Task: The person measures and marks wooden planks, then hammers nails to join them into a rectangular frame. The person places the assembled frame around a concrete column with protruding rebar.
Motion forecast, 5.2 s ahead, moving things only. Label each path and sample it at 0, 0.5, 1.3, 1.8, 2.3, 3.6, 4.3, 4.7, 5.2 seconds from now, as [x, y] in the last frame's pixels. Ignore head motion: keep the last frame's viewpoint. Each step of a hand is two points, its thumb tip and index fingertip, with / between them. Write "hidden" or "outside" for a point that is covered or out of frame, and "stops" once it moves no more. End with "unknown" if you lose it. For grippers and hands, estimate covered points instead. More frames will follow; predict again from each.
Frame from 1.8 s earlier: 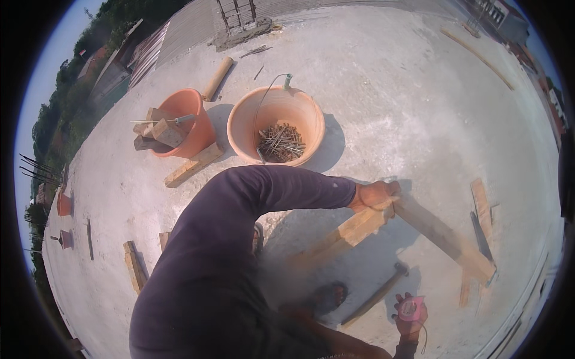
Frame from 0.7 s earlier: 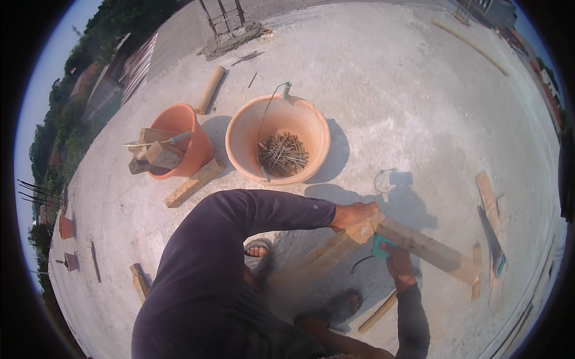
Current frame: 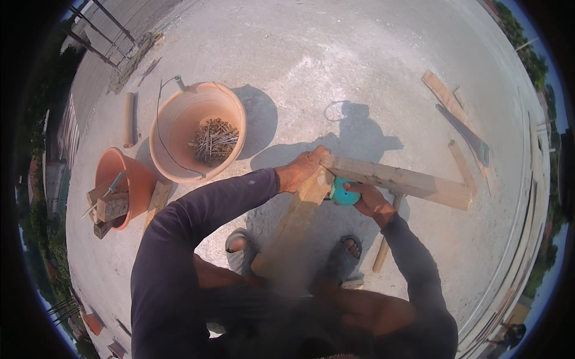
pink and teal tape measure: [344, 191] [353, 194] [384, 221] [371, 209] [411, 219] [426, 187] [432, 216] [412, 189] [390, 184]
wooden plank with grey stain: [400, 180] [387, 175] [359, 149] [369, 163] [353, 148] [335, 143] [332, 143] [319, 193] [289, 189]
light wooden plank: [292, 220] [283, 216] [278, 199] [285, 204] [277, 185] [263, 186] [258, 186] [254, 188] [249, 191]
left hand: [326, 152]/[333, 165] [315, 142]/[319, 159] [299, 129]/[305, 143] [311, 131]/[312, 148] [296, 119]/[299, 130] [277, 115]/[284, 124] [284, 115]/[280, 116] [289, 185]/[284, 160] [275, 209]/[254, 166]
right hand: [346, 185]/[336, 174] [351, 209]/[346, 180] [384, 235]/[380, 213] [370, 227]/[366, 199] [409, 236]/[406, 211] [431, 199]/[420, 177] [430, 224]/[435, 197] [407, 197]/[421, 176] [297, 214]/[275, 158]

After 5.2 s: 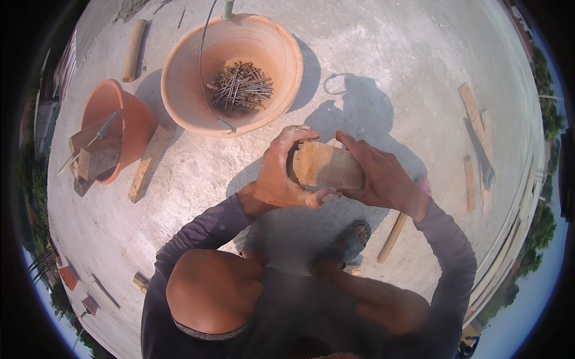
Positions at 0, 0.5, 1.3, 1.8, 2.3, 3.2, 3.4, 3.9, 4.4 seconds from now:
wooden plank with grey stain: [346, 171] [345, 176] [347, 222] [347, 155] [370, 159] [356, 157] [348, 155] [343, 180] [349, 203]
light wooden plank: [290, 161] [286, 165] [274, 173] [282, 171] [282, 199] [271, 200] [266, 199] [260, 190] [254, 181]
left hand: [327, 192]/[313, 134] [306, 203]/[296, 139] [282, 242]/[279, 196] [291, 167]/[287, 124] [316, 134]/[312, 128] [304, 140]/[301, 113] [304, 150]/[298, 116] [307, 203]/[306, 153] [313, 210]/[317, 180]
right hand: [340, 198]/[334, 130] [352, 203]/[342, 142] [344, 228]/[320, 196] [351, 183]/[334, 121] [352, 171]/[339, 138] [341, 179]/[324, 132] [337, 186]/[321, 132] [350, 213]/[338, 149] [343, 111]/[333, 93]

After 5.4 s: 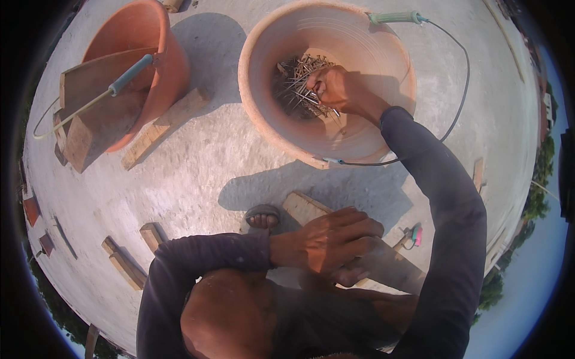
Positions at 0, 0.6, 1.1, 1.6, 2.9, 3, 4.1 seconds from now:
wooden plank with grey stain: [388, 267] [391, 265] [384, 269] [376, 270] [402, 256] [403, 254] [462, 238]
metal nail: hidden hidden hidden hidden [474, 233] [474, 236] [444, 213]
left hand: [361, 269]/[376, 247] [364, 268]/[380, 245] [361, 271]/[375, 249] [360, 273]/[375, 253] [376, 246]/[378, 233] [361, 247]/[366, 231] [422, 214]/[430, 188]
right hand: [320, 92]/[316, 90] [299, 68]/[297, 59] [297, 68]/[302, 60] [296, 65]/[298, 58] [479, 211]/[482, 196] [486, 241]/[488, 232] [451, 214]/[459, 212]

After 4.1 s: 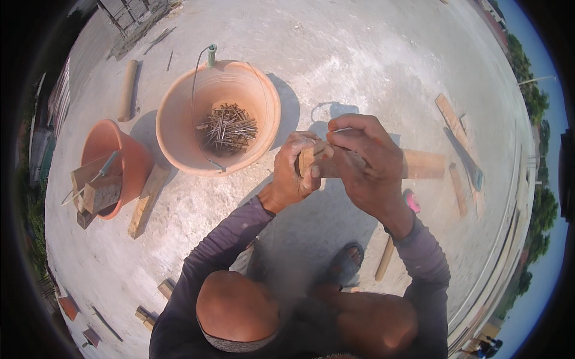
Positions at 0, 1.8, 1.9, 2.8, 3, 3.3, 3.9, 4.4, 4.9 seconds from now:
wooden plank with grey stain: [395, 163] [390, 161] [395, 162] [382, 160] [383, 162] [385, 162] [380, 165] [377, 160] [393, 160]
wood-handled hammer: [386, 256] [386, 256] [386, 256] [399, 243] [392, 263] [419, 241] [410, 192] [423, 188] [376, 183]
metal nail: [321, 150] [302, 159] [302, 159] [327, 155] [329, 155] [326, 156] [321, 153] stops
left hand: [323, 167]/[311, 141] [304, 157]/[311, 143] [304, 158]/[311, 143] [328, 161]/[331, 150] [329, 162]/[332, 149] [328, 161]/[332, 149] [325, 157]/[331, 146] stops
right hand: [338, 147]/[333, 138] [325, 189]/[339, 157] [343, 193]/[362, 166] [392, 264]/[390, 262] [392, 270]/[393, 268] [399, 264]/[404, 264] [389, 235]/[411, 180] [383, 224]/[408, 165] [374, 218]/[395, 164]

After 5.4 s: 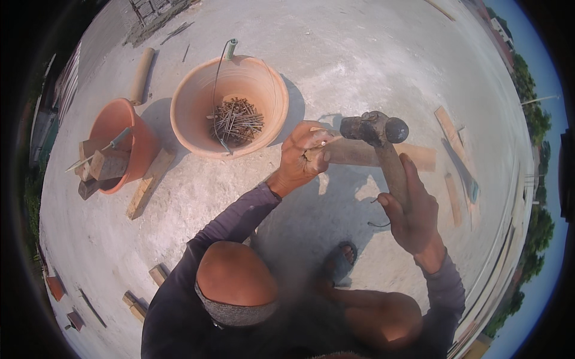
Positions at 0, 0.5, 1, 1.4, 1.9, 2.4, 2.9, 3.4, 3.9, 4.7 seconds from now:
wooden plank with grey stain: [370, 153] [385, 152] [368, 152] [363, 153] [381, 151] [370, 153] [382, 151] [370, 151] [378, 152] [379, 150]
wood-handled hammer: [388, 160] [370, 168] [388, 166] [404, 181] [351, 173] [389, 164] [351, 172] [395, 163] [345, 169] [390, 215]
left hand: [328, 150]/[327, 135] [330, 152]/[321, 125] [327, 153]/[318, 126] [329, 156]/[318, 127] [329, 157]/[317, 127] [331, 159]/[317, 128] [330, 162]/[317, 127] [332, 165]/[318, 128] [332, 173]/[315, 129] [314, 169]/[317, 129]
right hand: [375, 200]/[395, 155] [371, 202]/[395, 157] [369, 202]/[398, 156] [360, 212]/[384, 165] [361, 209]/[384, 168] [368, 203]/[399, 158] [362, 199]/[378, 159] [366, 195]/[394, 153] [352, 202]/[367, 162] [372, 225]/[392, 208]

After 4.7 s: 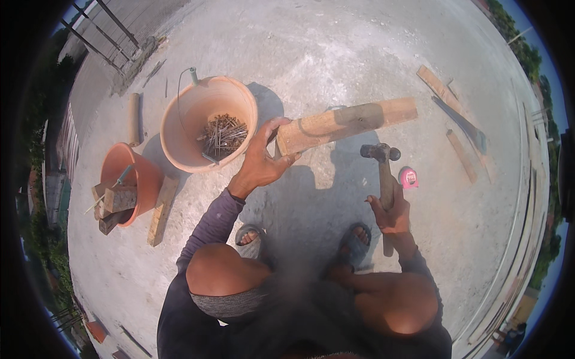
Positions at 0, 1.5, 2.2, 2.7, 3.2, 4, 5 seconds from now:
wooden plank with grey stain: [349, 122] [370, 133] [380, 101] [381, 108] [375, 90] [373, 90] [372, 106]
light wooden plank: hidden [307, 156] [319, 139] [325, 148] [315, 130] [325, 135] [319, 151]
left hand: [292, 158]/[282, 121] [142, 217]/[134, 218] [149, 207]/[134, 203] [147, 196]/[129, 190] [208, 310]/[200, 316] [143, 258]/[143, 257] [103, 222]/[93, 220]
right hand: [370, 199]/[386, 176] [398, 113]/[381, 112] [383, 110]/[389, 87] [387, 103]/[387, 83] [382, 86]/[385, 63] [379, 70]/[382, 67] [380, 74]/[376, 78]

